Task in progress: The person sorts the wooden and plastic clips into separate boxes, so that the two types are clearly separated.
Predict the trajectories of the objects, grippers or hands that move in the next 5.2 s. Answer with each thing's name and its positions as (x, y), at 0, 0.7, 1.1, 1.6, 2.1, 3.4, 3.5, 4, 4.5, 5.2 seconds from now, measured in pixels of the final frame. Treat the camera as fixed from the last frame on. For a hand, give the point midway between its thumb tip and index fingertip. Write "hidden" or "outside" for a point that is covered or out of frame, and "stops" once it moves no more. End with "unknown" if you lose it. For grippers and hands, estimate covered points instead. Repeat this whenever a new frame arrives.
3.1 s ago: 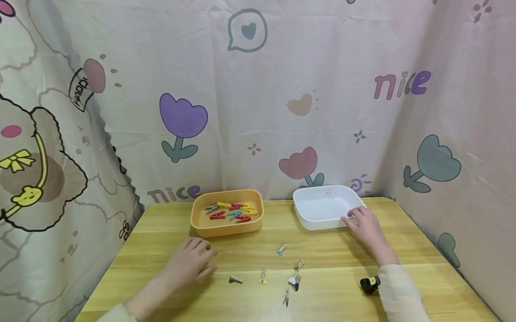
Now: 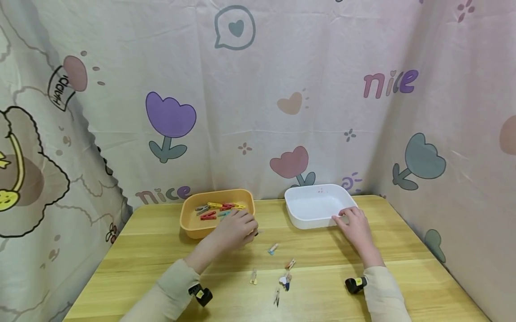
wooden clip with dark green ornament: (256, 233) (266, 212) (278, 204) (285, 194) (291, 188) (293, 203) stops
left hand: (250, 233) (260, 212) (269, 204) (278, 195) (285, 190) (290, 185) (290, 185) (287, 190) (279, 201) (265, 223)

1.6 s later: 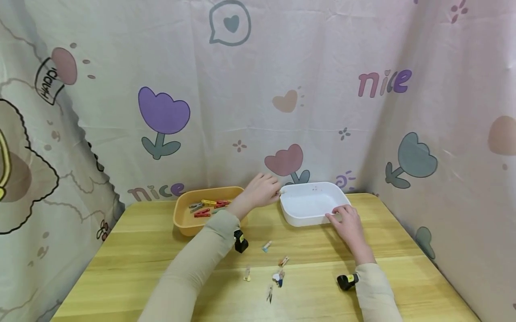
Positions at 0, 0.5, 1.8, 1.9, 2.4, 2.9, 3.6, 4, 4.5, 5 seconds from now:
wooden clip with dark green ornament: (280, 192) (285, 186) (287, 201) stops
left hand: (272, 193) (279, 188) (284, 183) (285, 183) (281, 188) (273, 199) (259, 221) (252, 238) (245, 259) (245, 270)

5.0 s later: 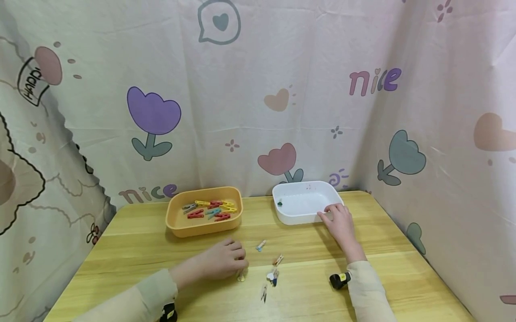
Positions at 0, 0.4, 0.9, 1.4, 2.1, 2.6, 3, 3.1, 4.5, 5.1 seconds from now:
wooden clip with yellow ornament: (241, 276) (244, 274) (248, 270) (259, 251) (268, 226) (273, 213) (278, 204) (279, 201) (289, 184) (290, 183)
left hand: (238, 270) (237, 270) (241, 266) (249, 248) (258, 226) (264, 213) (268, 205) (270, 203) (280, 187) (282, 187)

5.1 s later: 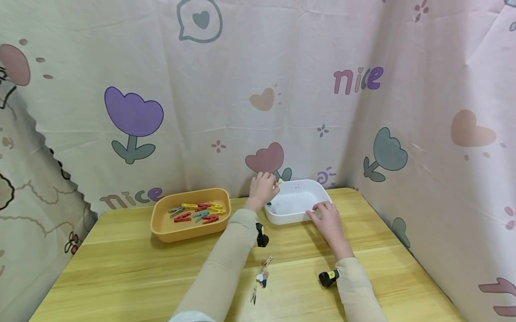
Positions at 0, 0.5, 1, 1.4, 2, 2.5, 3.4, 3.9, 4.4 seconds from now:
wooden clip with yellow ornament: (278, 182) (278, 202) stops
left hand: (271, 187) (272, 186) (265, 187) (258, 193) (250, 211) (247, 229) (244, 250) stops

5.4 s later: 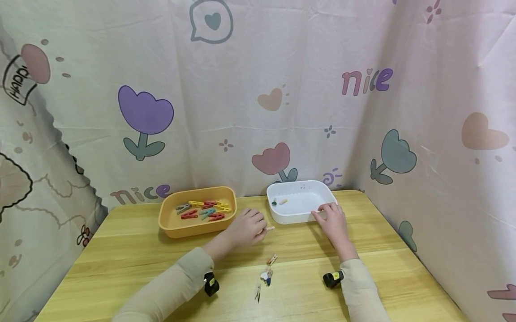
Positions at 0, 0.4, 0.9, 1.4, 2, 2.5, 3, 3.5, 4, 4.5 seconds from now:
wooden clip with light blue ornament: (268, 229) (273, 217) (280, 205) (283, 196) (290, 191) (293, 187) (295, 187) (286, 202) stops
left hand: (261, 231) (267, 219) (272, 206) (275, 197) (282, 191) (286, 188) (287, 189) (287, 190) (285, 194) (274, 205)

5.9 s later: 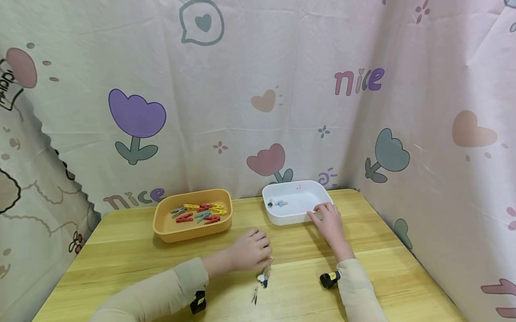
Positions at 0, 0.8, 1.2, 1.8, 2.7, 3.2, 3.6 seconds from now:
wooden clip with orange ornament: (269, 261) (271, 260) (271, 261) (273, 257) (277, 228) (282, 207) (286, 198)
left hand: (264, 260) (265, 265) (265, 264) (264, 259) (268, 228) (274, 208) (278, 198)

